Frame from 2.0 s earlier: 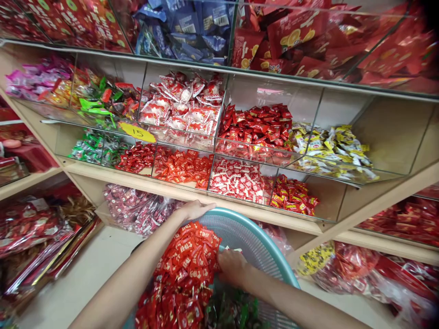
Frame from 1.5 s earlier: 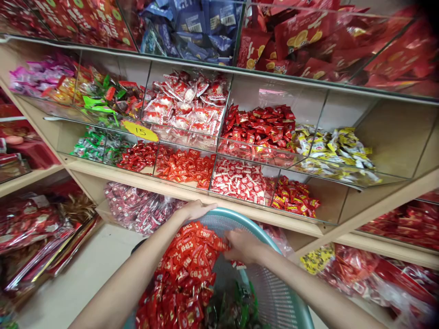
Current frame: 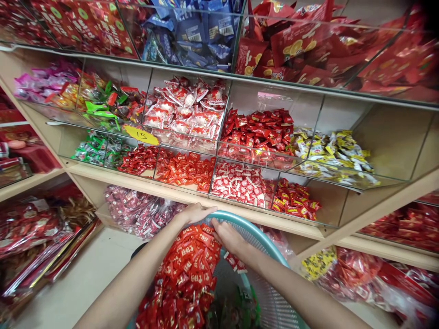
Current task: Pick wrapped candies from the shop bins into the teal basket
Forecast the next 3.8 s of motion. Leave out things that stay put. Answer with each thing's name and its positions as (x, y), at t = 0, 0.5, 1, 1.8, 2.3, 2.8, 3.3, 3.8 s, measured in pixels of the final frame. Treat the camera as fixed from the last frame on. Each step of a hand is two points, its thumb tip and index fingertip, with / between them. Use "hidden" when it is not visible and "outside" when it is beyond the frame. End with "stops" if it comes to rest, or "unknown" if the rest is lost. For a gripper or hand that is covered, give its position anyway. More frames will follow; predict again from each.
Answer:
red and white wrapped candy: hidden hidden (250, 180) (234, 245) (226, 251) stops
red and white wrapped candy: hidden hidden hidden hidden hidden hidden (247, 196) (233, 249)
right hand: (216, 233)/(213, 228) (218, 230)/(217, 225) (251, 181)/(247, 178) (240, 235)/(231, 232) (236, 217)/(231, 215) (253, 187)/(249, 186) (246, 200)/(246, 198) (238, 254)/(235, 248)

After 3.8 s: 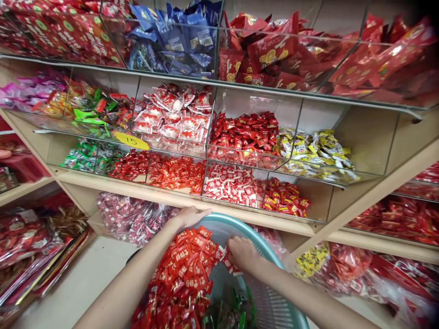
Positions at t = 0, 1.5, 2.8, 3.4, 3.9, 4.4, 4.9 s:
red and white wrapped candy: hidden (235, 188) hidden (241, 280) stops
red and white wrapped candy: hidden hidden hidden hidden (243, 188) (234, 264) (235, 259)
right hand: (232, 255)/(229, 250) (235, 189)/(237, 188) unknown

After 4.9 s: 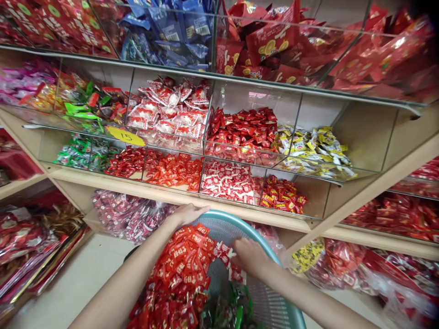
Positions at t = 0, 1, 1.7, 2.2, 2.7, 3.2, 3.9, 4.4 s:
red and white wrapped candy: hidden (248, 194) (223, 265) (215, 278) stops
red and white wrapped candy: hidden hidden hidden hidden (225, 192) (220, 222) (222, 265) (222, 263)
right hand: (235, 256)/(235, 249) (249, 196)/(247, 198) (224, 254)/(225, 258) (220, 228)/(221, 230) (226, 193)/(226, 196) (223, 217)/(223, 222) (224, 259)/(224, 264) (229, 199)/(228, 202)

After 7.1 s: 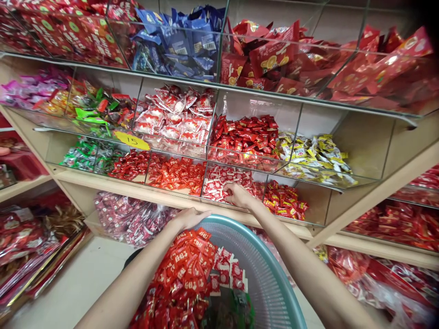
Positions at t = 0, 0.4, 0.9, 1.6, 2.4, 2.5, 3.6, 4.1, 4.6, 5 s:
red and white wrapped candy: hidden (231, 190) (218, 259) (223, 263) hidden hidden hidden hidden hidden hidden
red and white wrapped candy: hidden hidden hidden hidden hidden hidden hidden hidden (225, 185) (220, 242)
right hand: (228, 198)/(225, 194) (230, 195)/(229, 191) (227, 275)/(218, 272) (226, 200)/(228, 201) (220, 196)/(226, 194) (222, 197)/(228, 194) (222, 265)/(222, 255) (220, 187)/(223, 185) (221, 187)/(224, 189) (224, 245)/(225, 242)

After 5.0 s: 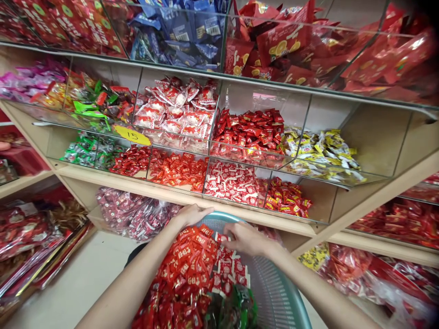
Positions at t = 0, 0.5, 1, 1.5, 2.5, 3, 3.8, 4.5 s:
red and white wrapped candy: (222, 239) (223, 252) (223, 252) (223, 252) hidden hidden hidden hidden
red and white wrapped candy: hidden hidden hidden hidden hidden hidden (220, 188) (232, 244)
right hand: (225, 241)/(227, 238) (221, 238)/(224, 233) (212, 184)/(219, 182) (211, 184)/(218, 183) (229, 250)/(231, 246) (223, 195)/(223, 190) (222, 191)/(222, 190) (237, 248)/(237, 241)

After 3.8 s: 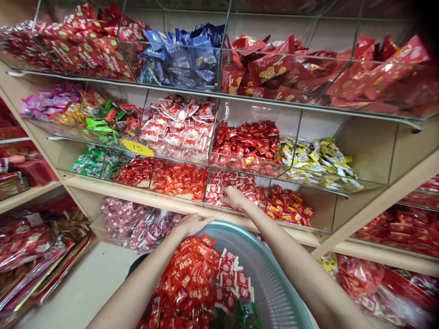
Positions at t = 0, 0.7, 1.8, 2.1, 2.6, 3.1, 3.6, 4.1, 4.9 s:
teal plastic basket: (224, 283) (223, 296) (223, 278) (222, 279) (225, 284) (224, 284) (225, 294) (224, 298) (223, 288)
red and white wrapped candy: (222, 196) (234, 255) (231, 258) stops
red and white wrapped candy: hidden hidden hidden hidden hidden (219, 189) (228, 198) (223, 277) (226, 269)
right hand: (223, 200)/(223, 199) (239, 258)/(239, 251) (218, 192)/(216, 186) (217, 192)/(216, 188) (221, 195)/(220, 190) (220, 197)/(217, 191) (225, 207)/(222, 199) (233, 282)/(223, 276) (221, 202)/(220, 198)

